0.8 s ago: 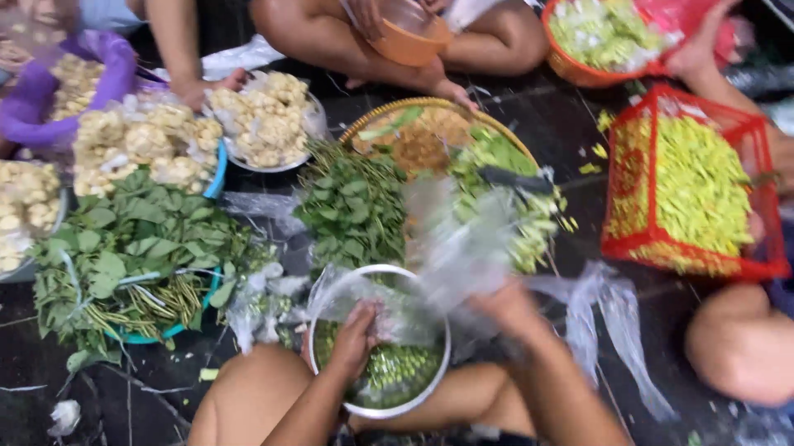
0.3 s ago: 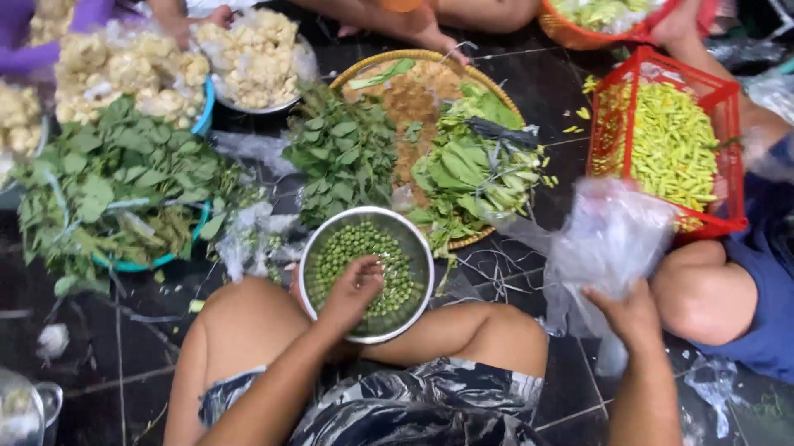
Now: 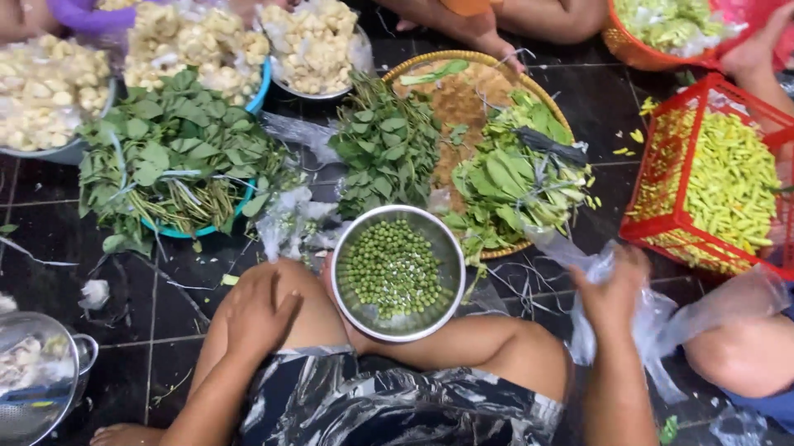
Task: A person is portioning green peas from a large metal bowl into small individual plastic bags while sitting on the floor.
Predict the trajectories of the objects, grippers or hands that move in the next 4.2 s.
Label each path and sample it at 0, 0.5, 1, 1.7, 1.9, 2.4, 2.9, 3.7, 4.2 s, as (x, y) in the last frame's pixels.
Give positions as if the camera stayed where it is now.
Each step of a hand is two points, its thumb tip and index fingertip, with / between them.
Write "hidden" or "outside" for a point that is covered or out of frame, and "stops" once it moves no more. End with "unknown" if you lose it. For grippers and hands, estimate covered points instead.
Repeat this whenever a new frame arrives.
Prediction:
large crumpled clear plastic bag: (620, 304) (513, 235) stops
long clear plastic bag: (301, 134) (301, 134) (301, 134) (378, 46) (321, 83) (306, 188) (310, 122) (301, 99) (350, 83)
bunch of dark leafy greens: (387, 146) (387, 146) (387, 146) (324, 133) (255, 99) stops
left hand: (295, 296)/(272, 272) (297, 296)/(280, 283) (294, 294)/(279, 282) (285, 286)/(268, 272) (292, 290)/(274, 277) (293, 290)/(279, 283) (293, 279)/(280, 273) (291, 287)/(273, 276) (291, 288)/(272, 275)
right hand: (573, 271)/(611, 245) (367, 151)/(394, 109) (344, 165)/(338, 131) (401, 52)/(402, 44) (348, 119)/(356, 104) (336, 201)/(338, 192) (335, 151)/(346, 137) (341, 124)/(342, 114) (360, 109)/(378, 105)

